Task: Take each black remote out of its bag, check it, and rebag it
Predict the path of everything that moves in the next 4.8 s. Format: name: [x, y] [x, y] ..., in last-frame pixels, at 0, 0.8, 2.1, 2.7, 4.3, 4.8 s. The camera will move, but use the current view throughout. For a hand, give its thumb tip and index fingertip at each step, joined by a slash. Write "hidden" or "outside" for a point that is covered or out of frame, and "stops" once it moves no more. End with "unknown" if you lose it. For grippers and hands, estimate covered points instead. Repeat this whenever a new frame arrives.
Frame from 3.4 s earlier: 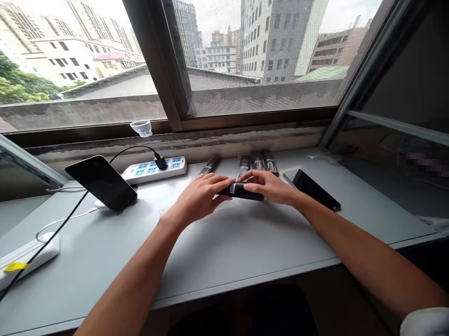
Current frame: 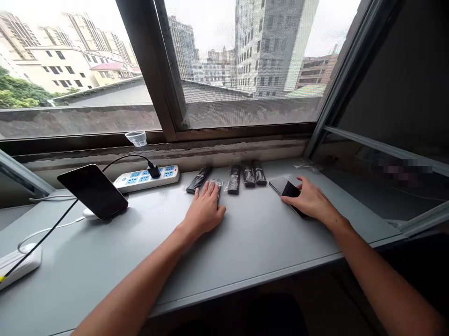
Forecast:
black remote in clear plastic bag: [213, 189] [214, 190] [218, 179] stops
black remote in clear plastic bag: [198, 179] [198, 179] [201, 176] [189, 170] hidden [205, 173]
left hand: [219, 206]/[218, 186] [219, 206]/[217, 186] [200, 185]/[193, 182] [183, 168]/[173, 157] unknown

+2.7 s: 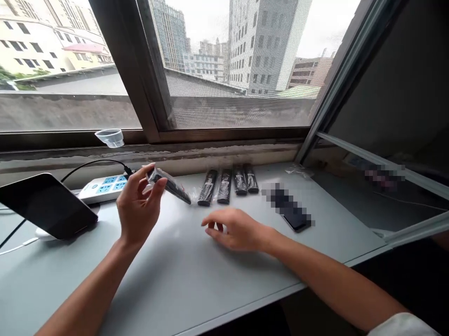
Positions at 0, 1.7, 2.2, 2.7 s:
black remote in clear plastic bag: [170, 185] hidden [188, 186] [188, 186]
right hand: [209, 232]/[201, 229] [304, 215]/[300, 203] [300, 221]/[294, 206] [301, 219]/[297, 206]

